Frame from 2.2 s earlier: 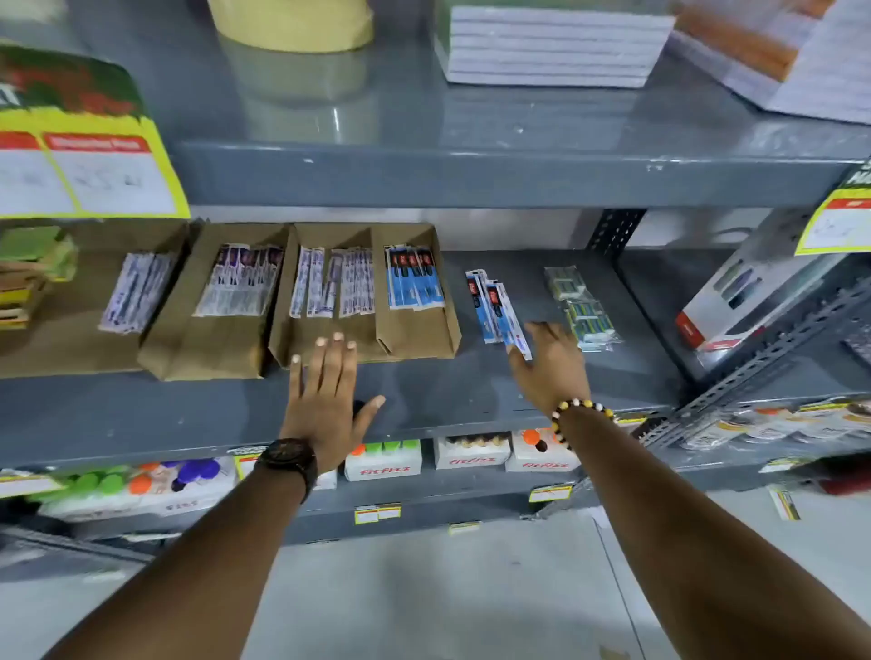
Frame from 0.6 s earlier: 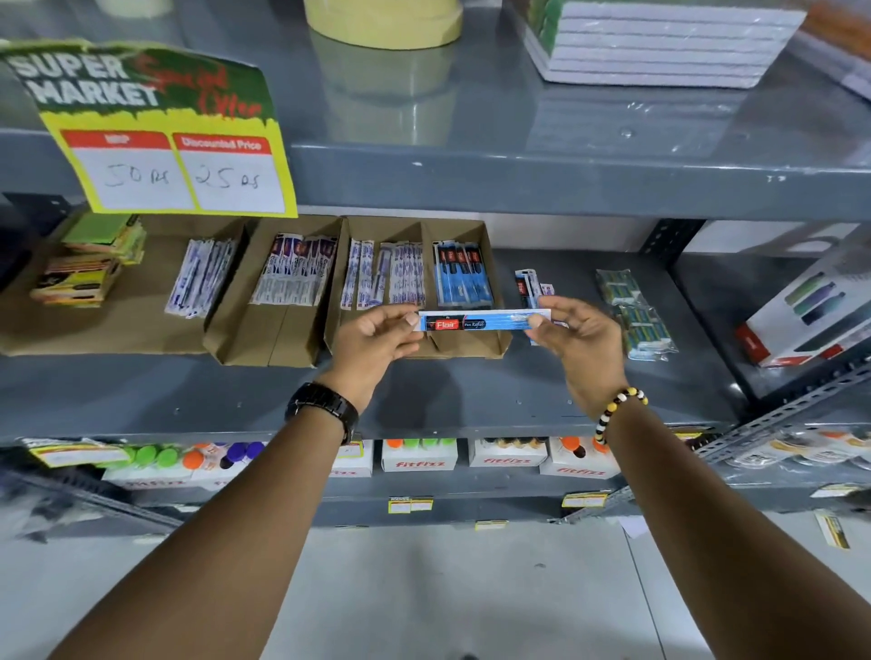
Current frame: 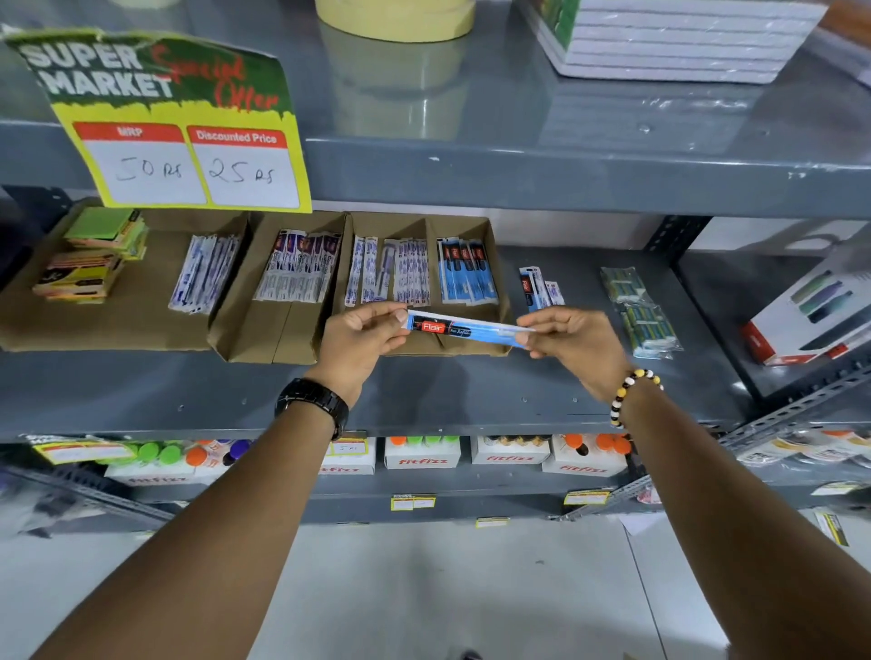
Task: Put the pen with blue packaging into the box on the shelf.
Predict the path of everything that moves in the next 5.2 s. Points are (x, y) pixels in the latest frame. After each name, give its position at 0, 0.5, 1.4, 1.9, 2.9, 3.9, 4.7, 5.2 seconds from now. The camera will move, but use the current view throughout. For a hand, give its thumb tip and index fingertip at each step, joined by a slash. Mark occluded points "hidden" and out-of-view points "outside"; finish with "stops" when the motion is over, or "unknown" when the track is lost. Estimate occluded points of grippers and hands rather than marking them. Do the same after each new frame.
pen in blue packaging: (468, 328) (483, 296) (450, 291) stops
pen in blue packaging: (529, 288) (529, 288) (529, 288) (529, 295) (538, 259) (471, 352) (493, 332) (481, 298)
left hand: (404, 317)/(403, 306) (415, 368)/(397, 337) (424, 390)/(405, 351) (423, 390)/(405, 352) (419, 369)/(403, 333) (399, 347)/(402, 342) (409, 349)/(405, 332) (426, 399)/(403, 357)
right hand: (520, 337)/(519, 323) (509, 339)/(508, 338) (560, 307)/(545, 312) (531, 332)/(550, 333) (575, 297)/(578, 292) (531, 353)/(526, 345) (538, 380)/(536, 371) (497, 335)/(496, 331)

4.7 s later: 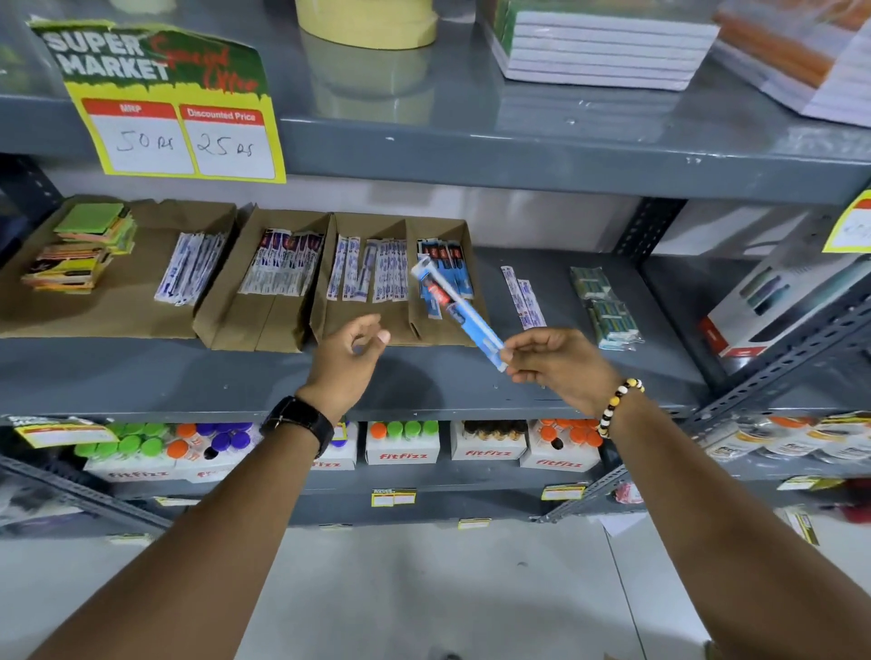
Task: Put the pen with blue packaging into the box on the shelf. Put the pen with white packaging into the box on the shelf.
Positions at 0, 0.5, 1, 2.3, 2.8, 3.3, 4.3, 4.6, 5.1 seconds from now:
pen in blue packaging: (460, 313) (452, 287) (440, 284) (433, 283) stops
pen in white packaging: (532, 305) (532, 305) (532, 305) (542, 288) (499, 280) (443, 315) (395, 298) (379, 273) (366, 271)
left hand: (385, 333)/(381, 318) (402, 384)/(381, 346) (402, 381)/(383, 347) (401, 382)/(383, 343) (403, 330)/(388, 306) (382, 320)/(386, 311) (346, 342)/(343, 321) (369, 394)/(354, 352) (371, 389)/(354, 348)
right hand: (503, 361)/(502, 353) (469, 323)/(468, 320) (457, 309)/(455, 304) (554, 326)/(558, 332) (532, 312)/(531, 313) (488, 330)/(483, 321) (438, 335)/(439, 330) (397, 315)/(401, 307) (377, 291)/(379, 287)

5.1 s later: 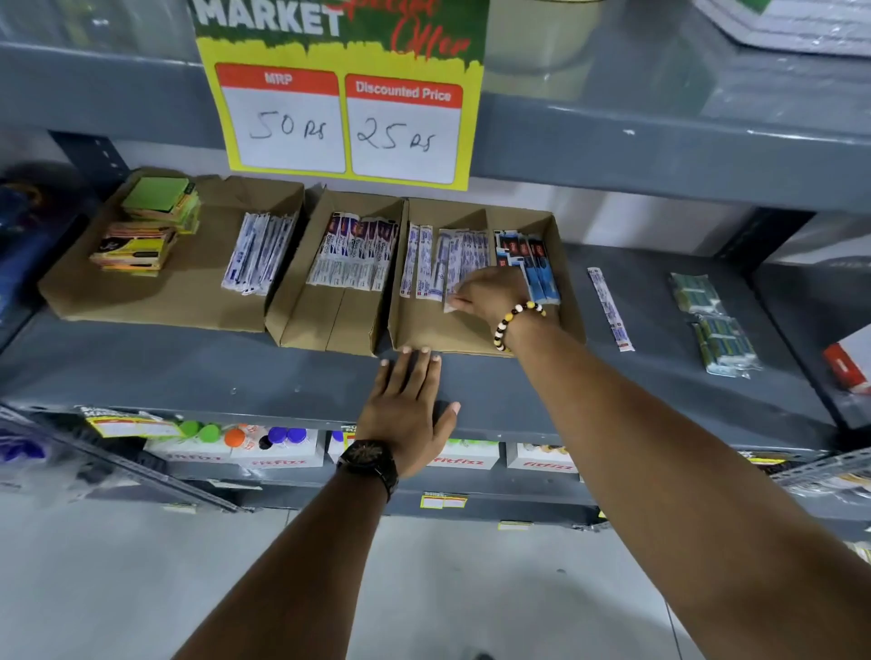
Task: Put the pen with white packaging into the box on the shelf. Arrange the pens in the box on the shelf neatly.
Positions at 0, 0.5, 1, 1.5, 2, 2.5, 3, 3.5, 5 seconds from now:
pen in white packaging: (610, 309) (610, 309) (609, 305) (610, 305) (600, 281) (531, 347) (515, 348) (517, 319) (441, 279)
left hand: (452, 405)/(432, 356) (452, 400)/(436, 355) (453, 401)/(434, 356) (452, 401)/(434, 356) (455, 340)/(445, 319) (470, 343)/(459, 320) (452, 347)/(446, 332) (444, 350)/(434, 326) (482, 405)/(466, 356)
right hand: (461, 294)/(461, 288) (603, 317)/(599, 306) (622, 336)/(629, 354) (624, 341)/(626, 341) (638, 341)/(642, 328) (612, 368)/(604, 351) (581, 363)/(587, 338) (578, 346)/(583, 329) (580, 342)/(566, 323)

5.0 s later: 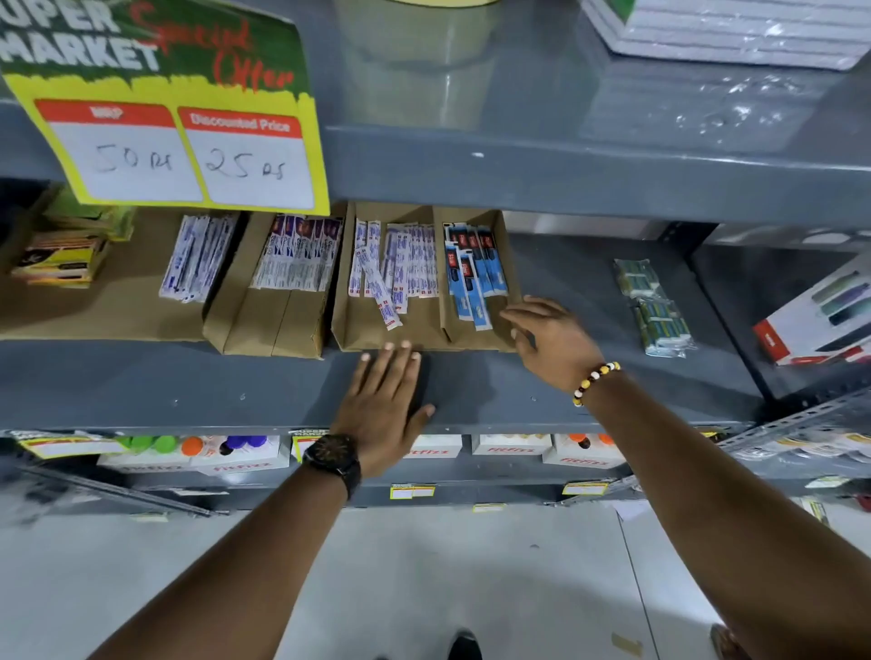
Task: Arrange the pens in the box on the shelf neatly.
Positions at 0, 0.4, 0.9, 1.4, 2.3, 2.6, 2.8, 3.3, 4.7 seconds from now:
pen in blue packaging: (457, 282) (457, 282) (459, 268) (458, 263) (458, 258) stops
pen in blue packaging: (474, 290) (478, 288) (477, 275) (483, 267) (476, 262) stops
pen in white packaging: (400, 274) (400, 274) (400, 274) (400, 274) (400, 274) (400, 274) (400, 274) (400, 274) (386, 262)
pen in white packaging: (378, 288) (378, 288) (378, 288) (378, 288) (378, 288) (378, 288) (378, 288) (378, 288) (369, 266)
left hand: (428, 401)/(412, 353) (471, 331)/(464, 305) (475, 322)/(465, 301) (473, 316)/(466, 297) (469, 318)/(464, 295) (467, 318)/(464, 293) (469, 320)/(466, 293) (450, 309)/(441, 274) (374, 326)/(374, 311)
right hand: (521, 334)/(509, 315) (504, 331)/(487, 317) (494, 318)/(489, 323) (479, 312)/(483, 302) (492, 309)/(486, 303) (491, 310)/(490, 312) (492, 310)/(493, 315) (496, 310)/(489, 286) (409, 313)/(415, 315)

